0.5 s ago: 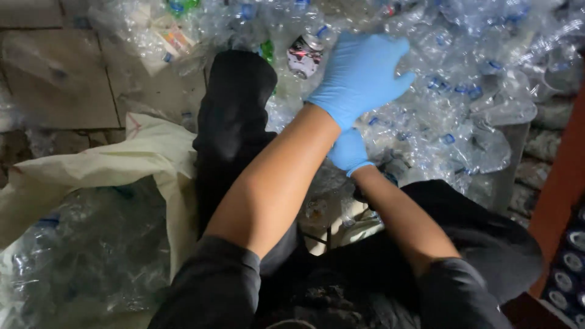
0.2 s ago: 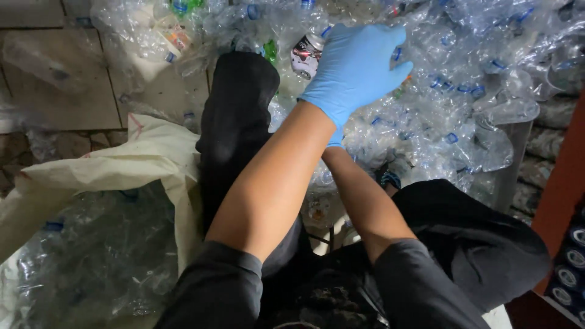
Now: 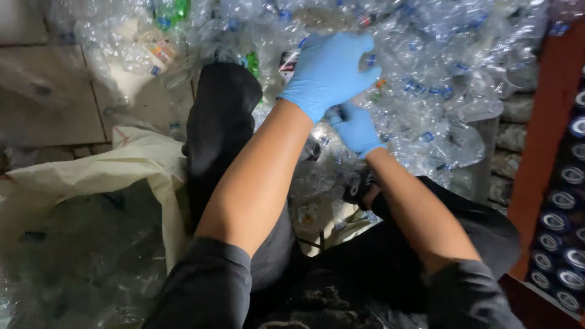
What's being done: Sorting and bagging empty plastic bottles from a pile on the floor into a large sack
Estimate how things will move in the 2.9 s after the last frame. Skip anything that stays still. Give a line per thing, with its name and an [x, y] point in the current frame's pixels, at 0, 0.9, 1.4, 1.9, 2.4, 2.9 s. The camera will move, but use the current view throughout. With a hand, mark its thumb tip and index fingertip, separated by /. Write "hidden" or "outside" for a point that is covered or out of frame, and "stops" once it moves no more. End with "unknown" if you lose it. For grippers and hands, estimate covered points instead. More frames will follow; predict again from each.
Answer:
clear plastic bottle with blue neck ring: [364, 62] [430, 150] [413, 114] [459, 151] [453, 139] [422, 126]
left hand: [375, 70]/[364, 61] [415, 145]/[423, 173] [405, 134]/[381, 126] [444, 168]/[431, 196] [454, 169]/[455, 142] [410, 131]/[406, 124]
right hand: [330, 113]/[333, 112] [452, 136]/[451, 113] [421, 85]/[433, 87] [508, 121]/[464, 100] [514, 77]/[492, 100] [480, 70]/[457, 91]

